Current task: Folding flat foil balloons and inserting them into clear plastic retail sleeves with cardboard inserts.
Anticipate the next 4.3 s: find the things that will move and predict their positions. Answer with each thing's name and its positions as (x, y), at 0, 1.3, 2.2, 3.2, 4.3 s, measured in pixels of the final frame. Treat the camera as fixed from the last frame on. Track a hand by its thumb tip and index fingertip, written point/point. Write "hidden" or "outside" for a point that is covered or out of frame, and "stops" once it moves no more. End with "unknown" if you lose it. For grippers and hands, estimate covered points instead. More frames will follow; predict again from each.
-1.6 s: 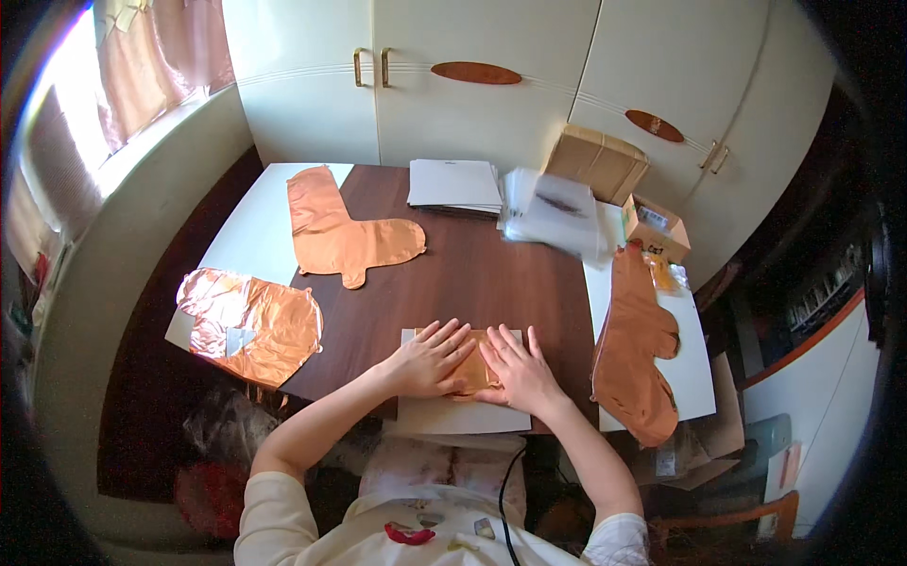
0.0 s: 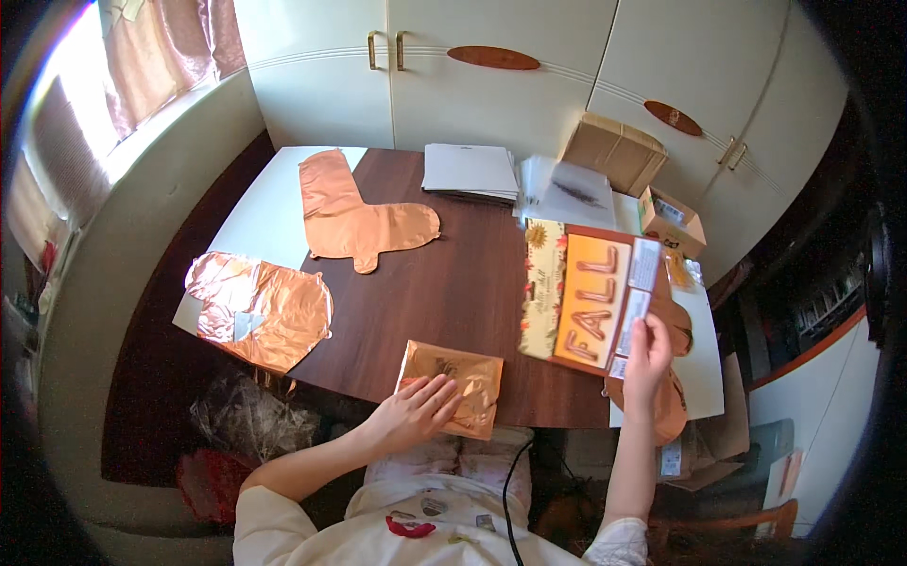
folded copper foil balloon: (453, 386) (455, 363) (462, 367) (471, 372) (424, 413)
printed cardboard insert: (587, 300) (472, 360) (472, 365) (471, 367) (433, 409)
left hand: (440, 418)/(456, 393) (432, 360)/(443, 355) (422, 365)/(413, 334) (448, 428)/(461, 339) (400, 435)/(409, 432)
right hand: (637, 323)/(634, 320) (523, 384)/(521, 365) (511, 399)/(488, 319) (519, 410)/(490, 322) (566, 231)/(575, 210)

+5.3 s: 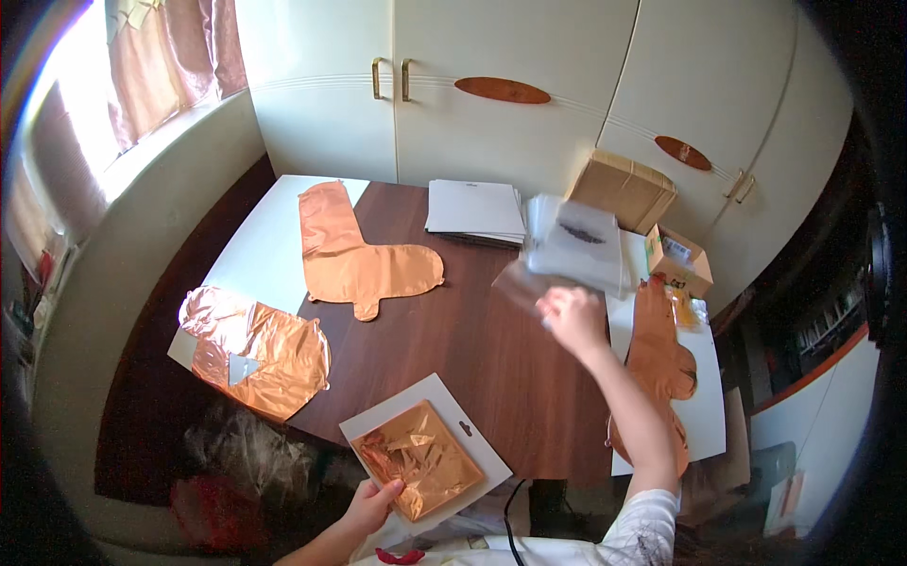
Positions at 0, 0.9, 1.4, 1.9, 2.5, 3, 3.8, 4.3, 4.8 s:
folded copper foil balloon: (417, 458) (408, 439) (378, 433) (374, 428) (401, 428) (325, 417) (355, 439) (332, 433) (320, 430)
printed cardboard insert: (427, 454) (413, 432) (386, 426) (382, 422) (407, 422) (334, 411) (359, 433) (335, 426) (324, 423)
clear plastic sleeve: (546, 293) (516, 354) (442, 364) (442, 364) (442, 364) (442, 377) (451, 370) (452, 373) (457, 339)
clear plastic sleeve: (550, 290) (523, 347) (550, 336) (553, 340) (549, 348) (550, 362) stops
left hand: (400, 481)/(409, 474) (392, 465)/(400, 455) (366, 461)/(374, 461) (362, 460)/(372, 453) (384, 457)/(393, 446) (319, 452)/(324, 445) (351, 470)/(359, 463) (330, 464)/(337, 457) (321, 464)/(327, 453)
right hand: (543, 306)/(552, 299) (506, 379)/(508, 377) (571, 372)/(571, 369) (558, 376)/(560, 358) (542, 368)/(543, 354) (447, 428)/(450, 399) (455, 414)/(459, 405) (449, 420)/(452, 406) (490, 379)/(482, 372)

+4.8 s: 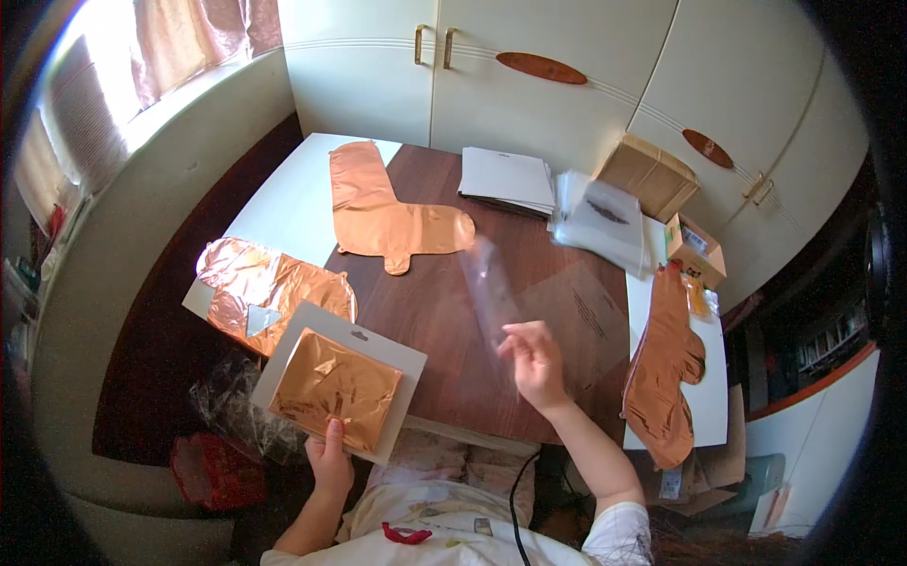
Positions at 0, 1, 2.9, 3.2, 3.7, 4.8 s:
folded copper foil balloon: (336, 388) (343, 393) (426, 409) (431, 409) (436, 414) (457, 403)
printed cardboard insert: (340, 381) (347, 384) (426, 400) (432, 400) (444, 405) (457, 399)
clear plastic sleeve: (489, 294) (396, 302) (488, 332) (492, 337) (481, 354) (471, 376)
left hand: (335, 423)/(341, 412) (337, 425)/(341, 411) (414, 434)/(425, 428) (424, 436)/(433, 430) (437, 442)/(449, 441) (424, 443)/(434, 445)
right hand: (514, 339)/(507, 331) (433, 346)/(421, 331) (482, 386)/(484, 383) (473, 390)/(479, 389) (454, 407)/(459, 408) (448, 419)/(457, 419)

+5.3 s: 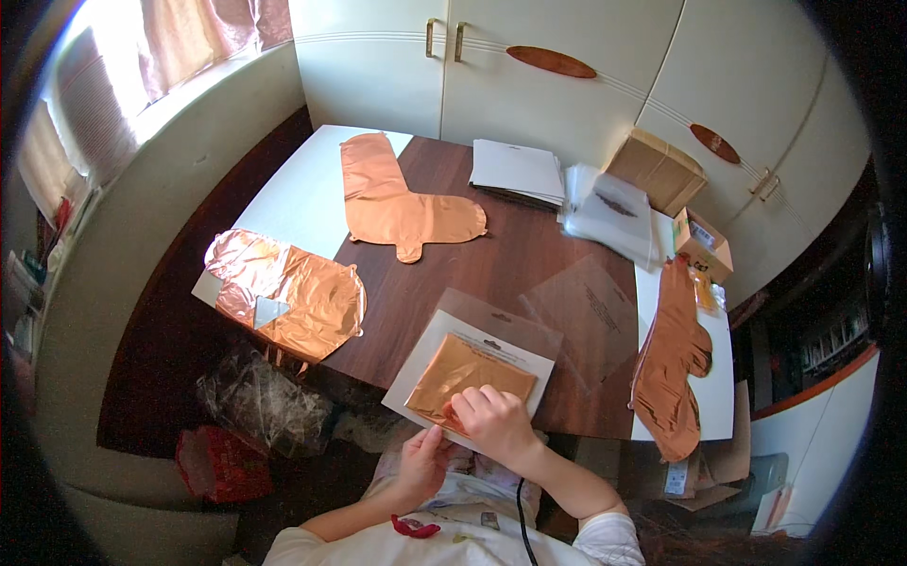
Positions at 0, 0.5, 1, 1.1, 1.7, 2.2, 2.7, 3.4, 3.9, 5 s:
folded copper foil balloon: (471, 386) (471, 382) (480, 366) (478, 363) (482, 360) (482, 353) (485, 343) (483, 337) (484, 331) (479, 338)
printed cardboard insert: (469, 382) (469, 375) (478, 356) (476, 353) (481, 350) (480, 344) (482, 336) stops
clear plastic sleeve: (482, 362) (476, 361) (477, 359) (476, 356) (479, 355) (478, 350) (482, 343) stops
left hand: (434, 427)/(447, 427) (428, 429)/(448, 424) (433, 427)/(454, 417) (433, 427)/(453, 415) (431, 396)/(442, 377) (433, 391)/(442, 375) (429, 381)/(437, 365) (447, 399)/(452, 380) (474, 398)/(459, 359) (486, 391)/(473, 337)
right hand: (461, 411)/(463, 406) (457, 437)/(456, 410) (468, 412)/(471, 390) (468, 413)/(474, 385) (488, 413)/(490, 395) (504, 401)/(496, 387) (499, 388)/(497, 377) (495, 379)/(493, 367) (493, 370)/(490, 362) (473, 354)/(483, 308)

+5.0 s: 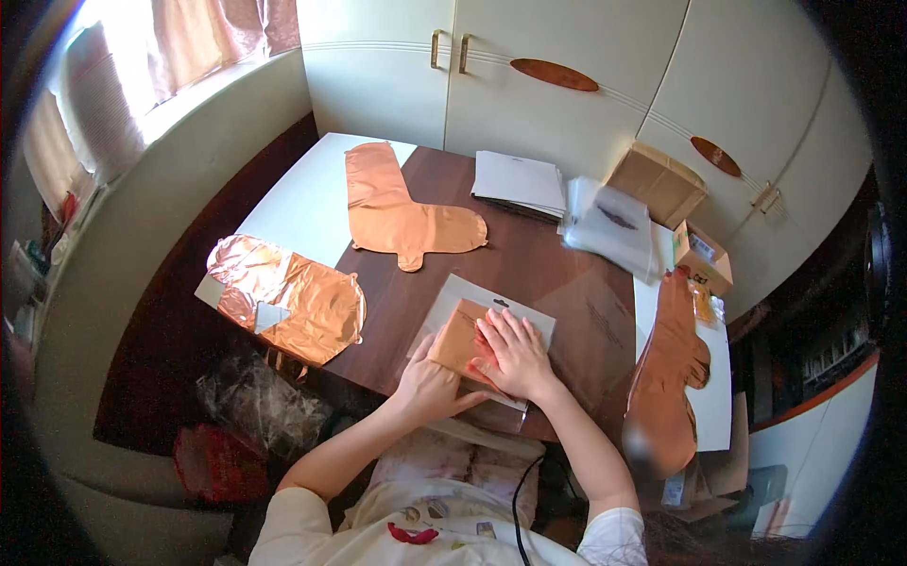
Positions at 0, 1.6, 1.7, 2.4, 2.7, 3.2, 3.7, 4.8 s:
left hand: (485, 399)/(473, 346) (449, 387)/(457, 313) (447, 388)/(456, 314) (438, 374)/(458, 331) (435, 362)/(451, 334) (436, 392)/(450, 352) (434, 441)/(443, 413) (458, 444)/(459, 428)
right hand: (473, 362)/(484, 318) (489, 387)/(492, 341) (491, 390)/(494, 348) (508, 374)/(495, 359) (529, 297)/(524, 285) (536, 238)/(545, 228) (519, 445)/(504, 440) (476, 453)/(479, 448)

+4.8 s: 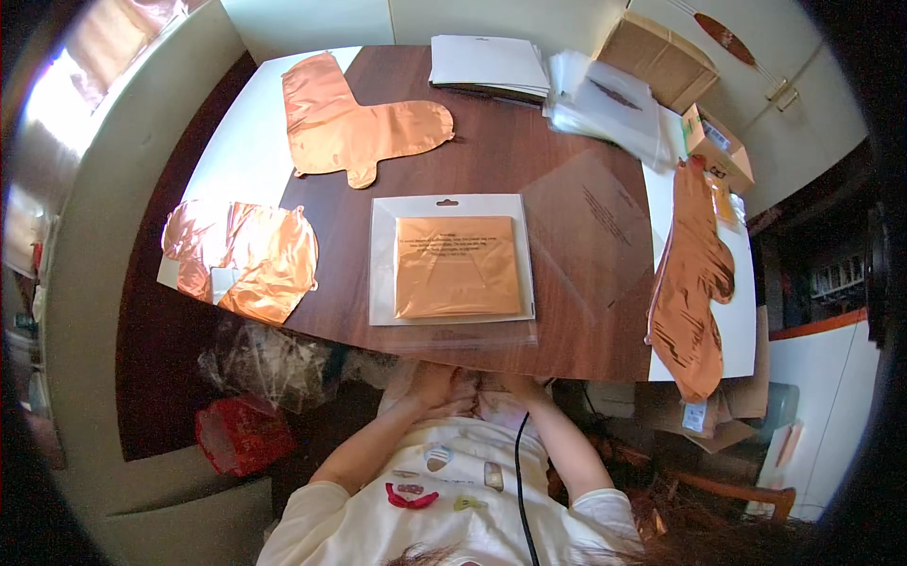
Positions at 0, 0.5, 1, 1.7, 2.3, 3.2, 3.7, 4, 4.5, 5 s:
thin white ribbon: hidden hidden (466, 408) (479, 429) (472, 419) (465, 382) (463, 396) (464, 412) (464, 401) (461, 369)
left hand: (461, 370)/(460, 352) (480, 392)/(476, 387) (396, 404)/(414, 409) (449, 432)/(457, 430) (448, 426)/(454, 429) (452, 402)/(465, 398) (452, 411)/(469, 400) (446, 412)/(463, 412) (457, 414)/(469, 403) (447, 396)/(468, 363)
right hand: (483, 376)/(487, 368) (491, 397)/(490, 377) (529, 420)/(523, 425) (482, 434)/(480, 425) (477, 417)/(475, 415) (469, 429)/(467, 421) (472, 401)/(469, 398) (474, 396)/(474, 385) (473, 388)/(473, 383) (467, 383)/(471, 378)

